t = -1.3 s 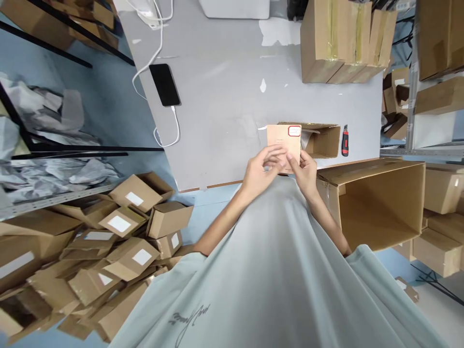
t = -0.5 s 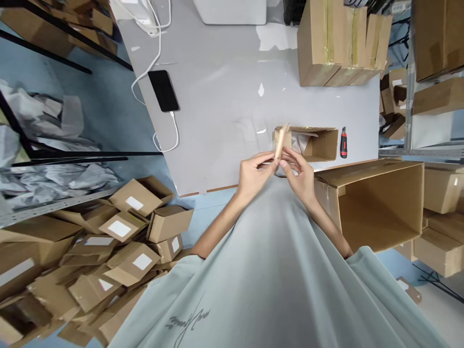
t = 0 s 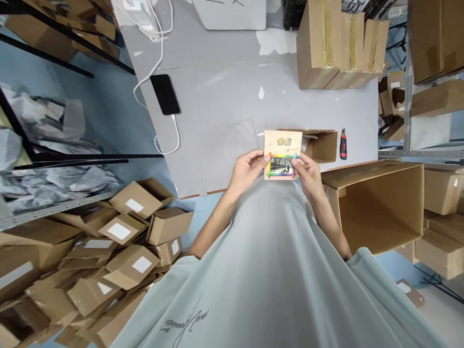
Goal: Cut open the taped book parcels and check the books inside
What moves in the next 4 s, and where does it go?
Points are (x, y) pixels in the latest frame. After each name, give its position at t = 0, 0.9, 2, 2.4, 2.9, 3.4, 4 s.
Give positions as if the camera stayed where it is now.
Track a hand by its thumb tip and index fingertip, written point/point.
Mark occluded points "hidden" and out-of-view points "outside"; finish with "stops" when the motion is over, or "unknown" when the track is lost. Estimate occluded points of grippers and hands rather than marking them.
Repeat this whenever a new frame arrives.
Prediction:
small peach-colored book: (282, 155) (282, 153) (282, 154) (284, 152) (282, 145) (280, 146) (285, 155)
left hand: (271, 155)/(271, 152) (275, 161)/(273, 155) (270, 161)/(268, 152) (272, 164)/(273, 159) (277, 161)/(281, 158) (269, 157)/(266, 150) (267, 149)/(265, 148)
right hand: (291, 158)/(285, 153) (296, 160)/(294, 155) (290, 165)/(286, 160) (293, 162)/(293, 153) (277, 164)/(279, 157) (295, 156)/(291, 153) (296, 147)/(292, 145)

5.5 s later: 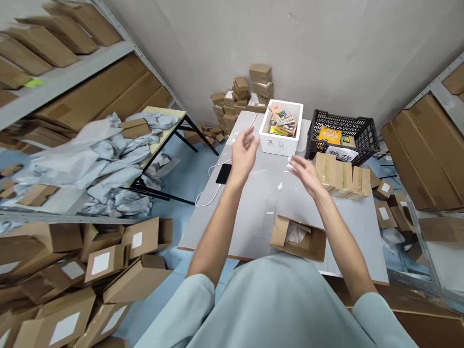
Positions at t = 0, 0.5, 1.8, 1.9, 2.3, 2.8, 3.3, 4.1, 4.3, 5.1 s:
open small cardboard box: (299, 238) (299, 238) (292, 237) (290, 239) (243, 259) (91, 325) outside outside outside hidden
left hand: (260, 138)/(254, 130) (264, 232)/(262, 229) (271, 246)/(268, 233) (268, 248)/(265, 234) (225, 270)/(224, 250) outside/(89, 323) outside outside outside (37, 347)/(58, 333)
right hand: (291, 159)/(291, 156) (331, 243)/(329, 243) (309, 245)/(314, 236) (307, 246)/(313, 236) (271, 261)/(284, 245) (166, 296)/(189, 275) (42, 307)/(73, 286) outside outside outside

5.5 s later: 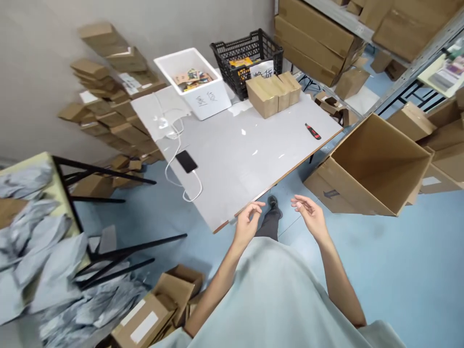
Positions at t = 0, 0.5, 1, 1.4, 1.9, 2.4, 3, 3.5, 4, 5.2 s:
small taped cardboard parcel: (291, 88) (291, 88) (291, 88) (286, 81) (302, 96) (258, 154) (259, 160) (264, 156) (264, 157) (266, 162)
left hand: (262, 209)/(260, 212) (283, 125)/(281, 129) (289, 86)/(291, 86) (287, 96)/(287, 100) (272, 111)/(273, 114) (245, 160)/(243, 160) (257, 170)/(243, 170) (255, 165)/(252, 165) (260, 171)/(256, 171) (262, 175)/(254, 170)
right hand: (296, 202)/(293, 198) (307, 123)/(307, 124) (286, 85)/(290, 85) (285, 89)/(293, 86) (302, 105)/(310, 98) (274, 156)/(263, 146) (269, 157)/(269, 151) (267, 141)/(272, 149) (278, 153)/(276, 154) (278, 157)/(274, 154)

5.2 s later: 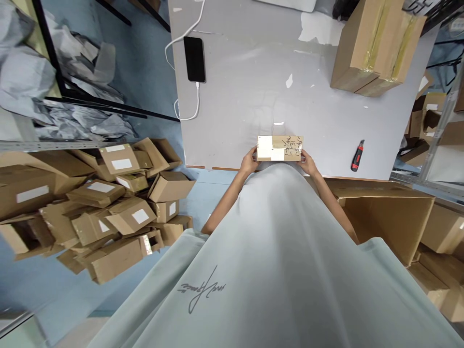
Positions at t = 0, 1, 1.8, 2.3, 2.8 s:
small taped cardboard parcel: (279, 149) (281, 142) (297, 141) (287, 140) (306, 142)
left hand: (262, 162)/(260, 146) (257, 147)/(260, 151) (275, 137)/(277, 142) (271, 146)/(271, 141) unknown
right hand: (292, 161)/(294, 149) (303, 151)/(300, 152) (303, 148)/(304, 141) (295, 146)/(295, 142) (323, 147)/(324, 142)

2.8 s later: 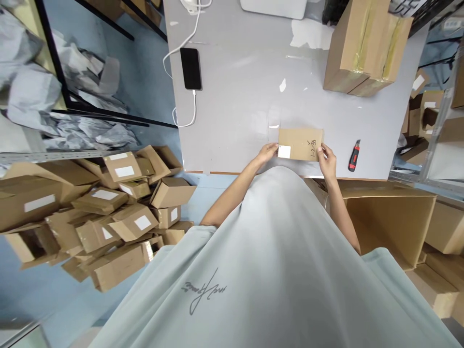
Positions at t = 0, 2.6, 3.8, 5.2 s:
small taped cardboard parcel: (300, 144) (281, 145) (277, 149) (271, 150)
red and black utility knife: (354, 157) hidden (309, 144) (275, 149)

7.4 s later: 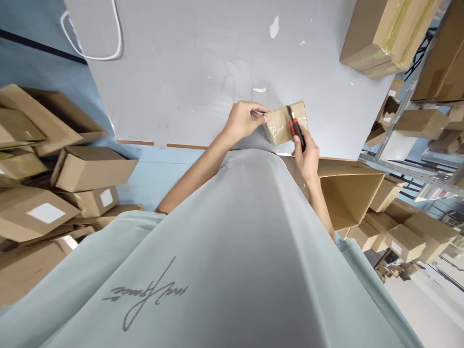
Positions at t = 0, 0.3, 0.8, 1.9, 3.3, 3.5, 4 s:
red and black utility knife: (297, 130) (282, 141) (279, 143) (276, 154) (271, 145) (280, 152) (313, 131)
left hand: (271, 117)/(269, 113) (271, 118)/(270, 114) (270, 118)/(271, 115) (266, 118)/(270, 118) (271, 120)/(268, 115) (273, 121)/(269, 116) (273, 138)/(264, 112)
right hand: (291, 138)/(291, 123) (283, 146)/(281, 135) (282, 151)/(282, 138) (283, 167)/(281, 153) (282, 161)/(276, 151) (290, 163)/(286, 147) (301, 136)/(299, 130)

